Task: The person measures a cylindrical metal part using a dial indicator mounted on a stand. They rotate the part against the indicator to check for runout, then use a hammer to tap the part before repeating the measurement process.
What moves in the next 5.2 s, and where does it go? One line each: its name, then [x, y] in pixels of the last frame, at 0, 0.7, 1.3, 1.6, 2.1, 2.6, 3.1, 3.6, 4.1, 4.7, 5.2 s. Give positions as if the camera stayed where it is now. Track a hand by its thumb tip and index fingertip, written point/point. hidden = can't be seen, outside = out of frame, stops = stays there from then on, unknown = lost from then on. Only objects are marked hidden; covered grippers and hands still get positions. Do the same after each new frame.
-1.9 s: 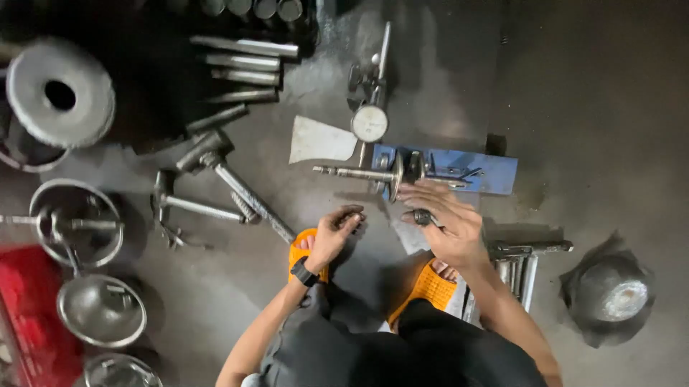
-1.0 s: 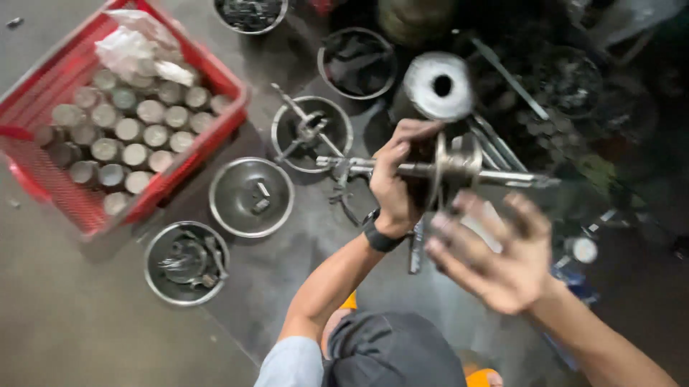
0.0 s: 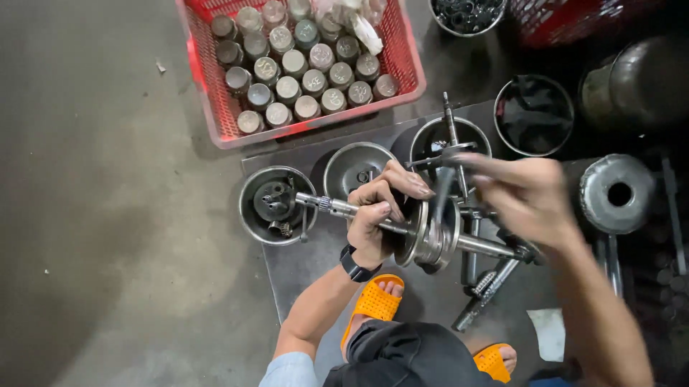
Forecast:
steel crankshaft with connecting rod: [428, 231] [415, 229] [394, 238] [370, 196] [374, 182] [369, 185] stops
steel crankshaft with connecting rod: [456, 154] [456, 154] [456, 154] [456, 154] [456, 154] [462, 151] [490, 250] outside outside outside outside
left hand: [389, 206]/[398, 226] [376, 210]/[386, 220] [390, 208]/[401, 218] [342, 171]/[335, 162] [337, 183]/[338, 167] [339, 202]/[342, 195] [510, 204]/[530, 234] outside outside outside outside
right hand: [480, 179]/[461, 167] [451, 190]/[440, 160] [403, 233]/[409, 229] [362, 194]/[375, 201] [349, 207]/[351, 177] [437, 159]/[445, 158] [641, 268]/[678, 244] outside outside outside outside

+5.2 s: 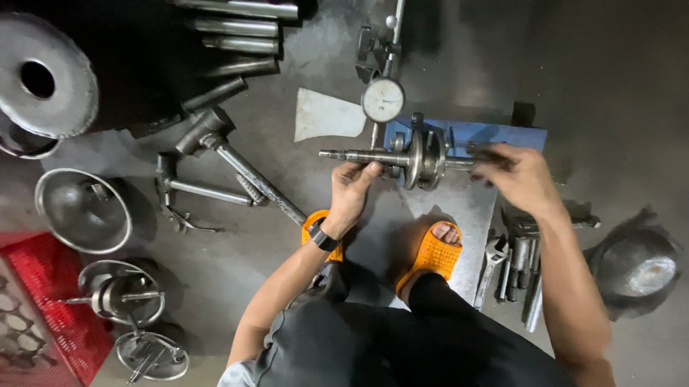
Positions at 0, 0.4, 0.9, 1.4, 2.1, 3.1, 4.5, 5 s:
steel crankshaft with connecting rod: [424, 159] [424, 161] [424, 163] [425, 165] [426, 168] stops
dial indicator on stand: [382, 100] [382, 100] [382, 100] [382, 100] [361, 103] [335, 110] stops
left hand: [380, 163]/[377, 161] [375, 173]/[371, 148] [366, 201]/[371, 195] [358, 105]/[328, 55] [336, 76]/[335, 22] [323, 81]/[314, 25] [318, 81]/[313, 24] [327, 78]/[312, 25]
right hand: [476, 167]/[481, 165] [477, 165]/[473, 163] [473, 182]/[472, 140] [471, 189]/[474, 154] [486, 162]/[484, 173] [476, 179]/[475, 172] [492, 162]/[484, 172] [482, 174]/[481, 170]

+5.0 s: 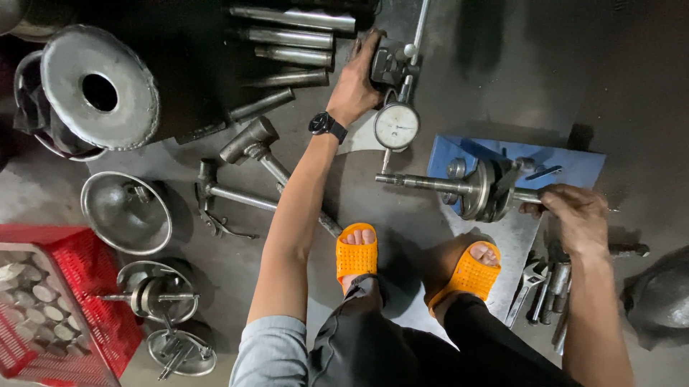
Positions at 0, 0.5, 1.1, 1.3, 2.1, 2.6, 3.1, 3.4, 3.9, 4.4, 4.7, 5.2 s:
steel crankshaft with connecting rod: [486, 190] [483, 184] [622, 301] [582, 264] outside outside [556, 238] [505, 211] [489, 194] [482, 184] stops
left hand: [385, 86]/[379, 31] [429, 183]/[422, 187] outside outside/[677, 254] [587, 216]/[599, 194] outside [495, 245]/[489, 231] [455, 213]/[454, 211] [439, 192]/[437, 198] [429, 215]/[431, 201] [429, 237]/[431, 223] [426, 230]/[429, 216]
right hand: [546, 197]/[545, 193] [539, 188]/[541, 197] [677, 264]/[619, 219] [645, 267]/[603, 241] outside outside [603, 250]/[618, 241] [550, 223]/[559, 214] [527, 207]/[530, 197] [555, 186]/[553, 189] [541, 199]/[537, 192] [555, 189]/[565, 193]

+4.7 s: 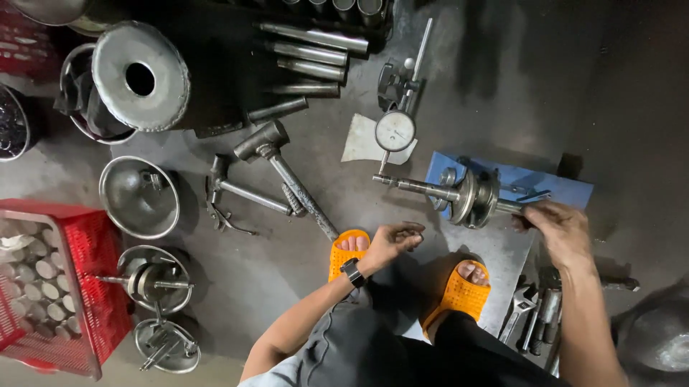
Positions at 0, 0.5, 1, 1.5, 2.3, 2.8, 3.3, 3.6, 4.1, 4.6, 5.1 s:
left hand: [420, 242]/[424, 230] [418, 236]/[422, 223] [369, 153]/[369, 141] [384, 105]/[385, 56] [375, 111]/[385, 57] stops
right hand: [527, 214]/[524, 208] [539, 204]/[550, 211] [518, 227]/[526, 194] [520, 226]/[527, 204] [522, 223]/[522, 210] [528, 218]/[525, 213] [518, 227]/[524, 209] [516, 225]/[524, 206] [533, 212]/[516, 199] [526, 218]/[524, 211] [525, 222]/[523, 213]

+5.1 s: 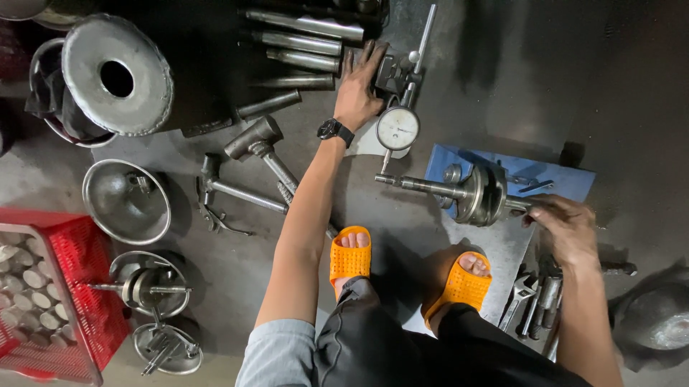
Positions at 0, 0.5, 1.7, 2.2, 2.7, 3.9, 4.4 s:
left hand: [371, 100]/[383, 44] [386, 101]/[369, 53] [394, 237]/[396, 232] [393, 237]/[396, 231] [393, 236]/[396, 230] [401, 224]/[402, 216] [424, 189]/[425, 195]
right hand: [532, 213]/[529, 204] [531, 209]/[526, 210] [535, 209]/[531, 204] [525, 220]/[534, 199] [546, 199]/[531, 193] [525, 212]/[528, 199] [520, 207]/[532, 200]

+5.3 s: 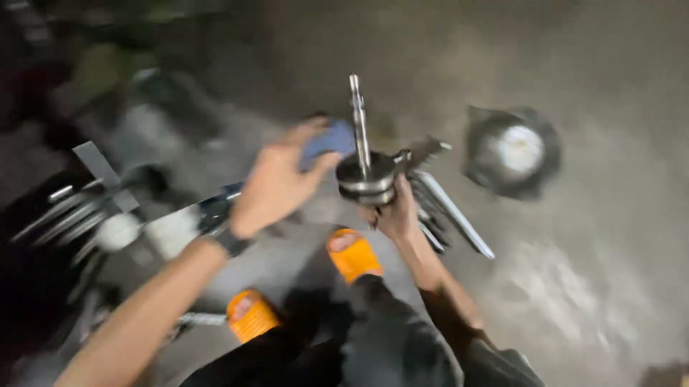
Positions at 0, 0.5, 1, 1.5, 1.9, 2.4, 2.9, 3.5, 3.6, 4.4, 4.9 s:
steel crankshaft with connecting rod: [368, 178] outside [542, 133] [259, 211] [206, 232] [222, 224] [229, 219] [261, 211] [256, 212] [257, 210] [264, 210]
left hand: [335, 153]/[331, 133] [256, 158]/[257, 143] [261, 196]/[265, 183] [176, 247]/[180, 237] [182, 261]/[174, 252] [205, 247]/[204, 250] [200, 255]/[189, 237] [248, 278]/[247, 265] [242, 275]/[244, 262] [237, 272]/[241, 261] [236, 272]/[241, 261]
right hand: [394, 173]/[374, 186] outside [527, 126]/[537, 123] [338, 218]/[312, 164] [238, 215]/[226, 206] [246, 214]/[240, 209] [268, 202]/[258, 177] [292, 191]/[288, 185] [288, 196]/[283, 188] [288, 201]/[281, 187] [293, 192]/[289, 188]

